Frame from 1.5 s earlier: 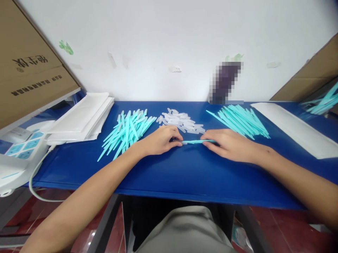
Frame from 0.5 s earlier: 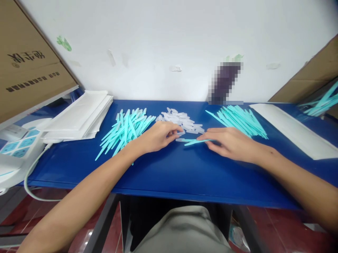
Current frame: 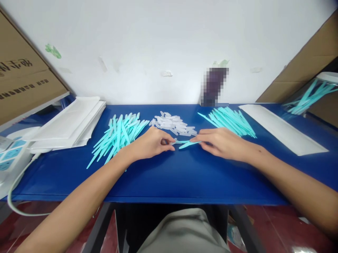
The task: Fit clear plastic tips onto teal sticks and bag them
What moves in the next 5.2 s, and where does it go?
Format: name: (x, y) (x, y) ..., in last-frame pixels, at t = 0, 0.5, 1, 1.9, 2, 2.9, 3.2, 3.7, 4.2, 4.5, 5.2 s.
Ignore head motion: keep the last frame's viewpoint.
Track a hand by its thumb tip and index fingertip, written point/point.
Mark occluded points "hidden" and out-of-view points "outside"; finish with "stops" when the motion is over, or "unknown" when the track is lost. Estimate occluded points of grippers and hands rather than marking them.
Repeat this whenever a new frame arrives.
teal stick: (188, 142) (188, 142) (185, 141) (184, 142) (184, 142) (168, 110) (134, 111) (122, 115) (116, 125) hidden hidden
teal stick: (192, 143) (192, 144) (187, 143) (185, 143) (185, 143) (169, 111) (135, 116) (119, 122) (104, 133) hidden hidden
left hand: (175, 149)/(177, 145) (175, 147)/(175, 147) (174, 144)/(175, 147) (176, 144)/(177, 145) (176, 144)/(178, 144) (153, 120)/(154, 119) (117, 109)/(119, 115) (107, 107)/(105, 116) (121, 117)/(113, 112) (129, 109)/(127, 103) (142, 126)/(135, 115)
right hand: (201, 142)/(190, 143) (202, 142)/(191, 142) (199, 142)/(189, 142) (199, 141)/(188, 142) (198, 142)/(188, 142) (216, 114)/(216, 117) (215, 121)/(219, 123) (214, 124)/(214, 127) (212, 126)/(210, 127) (212, 126)/(210, 128) (211, 126)/(207, 126)

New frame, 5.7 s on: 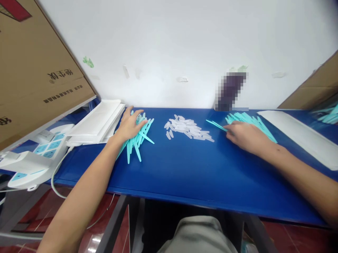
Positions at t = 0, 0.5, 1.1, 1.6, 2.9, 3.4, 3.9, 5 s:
teal stick: (218, 126) (218, 126) (219, 123) (216, 125) (204, 138) (199, 145) (199, 143) (197, 146)
teal stick: (219, 125) (219, 126) (221, 123) (219, 122) (205, 136) (201, 144) (200, 142) (199, 146)
clear plastic tip: hidden hidden hidden (168, 129) (181, 146) (184, 147) (186, 146) (190, 147)
pile of tipped teal sticks: (133, 135) (124, 134) (129, 135) stops
left hand: (147, 121)/(143, 111) (158, 143)/(155, 141) (179, 152)/(182, 143) (170, 125)/(165, 127) (180, 147)/(182, 149) (183, 149)/(183, 149) (185, 148)/(186, 148) (189, 149)/(189, 148)
right hand: (227, 132)/(223, 130) (227, 131)/(223, 130) (227, 129)/(224, 126) (225, 127)/(220, 125) (214, 141)/(206, 139) (208, 147)/(202, 146) (215, 145)/(199, 142) (213, 147)/(200, 146)

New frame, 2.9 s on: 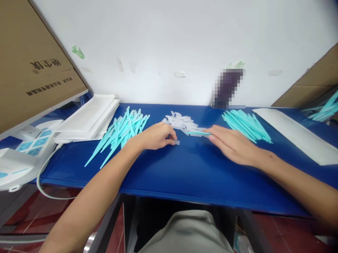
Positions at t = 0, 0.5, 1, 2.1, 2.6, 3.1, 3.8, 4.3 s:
teal stick: (201, 134) (196, 142) (195, 140) (194, 143) (199, 145) (198, 147) (209, 160) (199, 155)
teal stick: (202, 132) (198, 141) (196, 139) (195, 142) (198, 144) (195, 142) (204, 149) (199, 143)
clear plastic tip: (177, 143) (180, 144) (182, 143) (186, 144) (187, 143) (189, 147) (187, 151) (179, 147)
left hand: (177, 144)/(179, 145) (180, 146)/(180, 146) (181, 145)/(183, 145) (185, 146)/(186, 145) (185, 146)/(186, 145) (189, 149)/(189, 148) (185, 153)/(187, 151) (178, 149)/(179, 147)
right hand: (211, 137)/(202, 136) (205, 144)/(198, 143) (211, 142)/(196, 139) (210, 144)/(196, 143) (209, 146)/(196, 143) (207, 149)/(199, 148) (209, 151)/(211, 153) (207, 146)/(206, 147)

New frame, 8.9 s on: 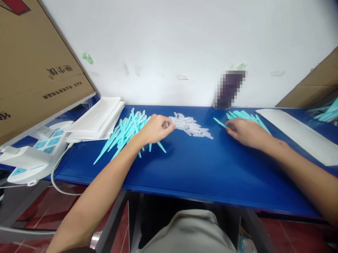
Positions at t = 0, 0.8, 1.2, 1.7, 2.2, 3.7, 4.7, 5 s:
teal stick: (222, 124) (223, 125) (219, 126) (217, 126) (212, 130) (206, 146) (202, 144) (202, 144)
teal stick: hidden (224, 127) (220, 127) (218, 127) (210, 130) (204, 148) (204, 144) (203, 145)
left hand: (175, 126)/(170, 133) (173, 126)/(172, 131) (188, 136)/(190, 131) (194, 147)/(195, 149) (189, 141)/(189, 142) (196, 152)/(192, 149) (192, 146)/(191, 145) (192, 146)/(192, 145)
right hand: (227, 128)/(226, 127) (229, 129)/(228, 131) (224, 130)/(224, 132) (222, 129)/(219, 129) (210, 135)/(215, 138) (203, 151)/(206, 158) (210, 145)/(201, 141) (209, 146)/(199, 141)

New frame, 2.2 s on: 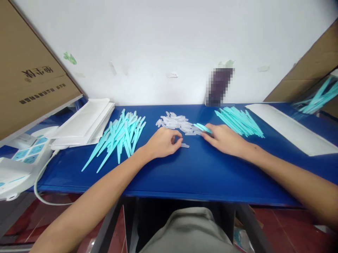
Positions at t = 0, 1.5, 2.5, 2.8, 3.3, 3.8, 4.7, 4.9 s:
teal stick: (204, 128) (198, 145) (195, 143) (194, 143) (192, 144) (195, 145) (188, 134) (171, 137)
teal stick: (202, 129) (196, 147) (196, 143) (196, 144) (192, 145) (195, 147) (187, 135) (169, 139)
clear plastic tip: (185, 145) (189, 150) (186, 144) (186, 144) (185, 144) (188, 146) (178, 128) (172, 112)
left hand: (181, 141)/(182, 141) (188, 152)/(184, 149) (184, 146)/(184, 145) (184, 146)/(184, 145) (184, 145)/(183, 145) (188, 148)/(187, 147) (195, 134)/(191, 133) (172, 113)/(169, 128)
right hand: (201, 133)/(207, 136) (195, 150)/(198, 157) (202, 144)/(193, 140) (201, 145)/(191, 140) (201, 147)/(194, 145) (196, 149)/(197, 148) (191, 142)/(193, 149) (196, 139)/(192, 142)

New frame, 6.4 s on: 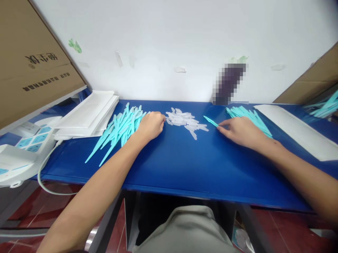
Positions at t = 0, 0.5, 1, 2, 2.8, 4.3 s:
teal stick: (214, 124) (215, 124) (213, 121) (203, 134) (203, 134) (198, 140)
teal stick: hidden (216, 119) (214, 120) (205, 133) (205, 134) (200, 139)
clear plastic tip: hidden hidden (170, 126) (185, 137) stops
left hand: (160, 122)/(164, 123) (158, 122)/(164, 117) (166, 127)/(170, 126) (184, 138)/(185, 139) (186, 141)/(184, 141) (184, 139)/(188, 142)
right hand: (219, 127)/(217, 129) (222, 122)/(219, 126) (219, 124)/(215, 124) (211, 138)/(201, 135) (210, 138)/(201, 135) (209, 142)/(202, 143)

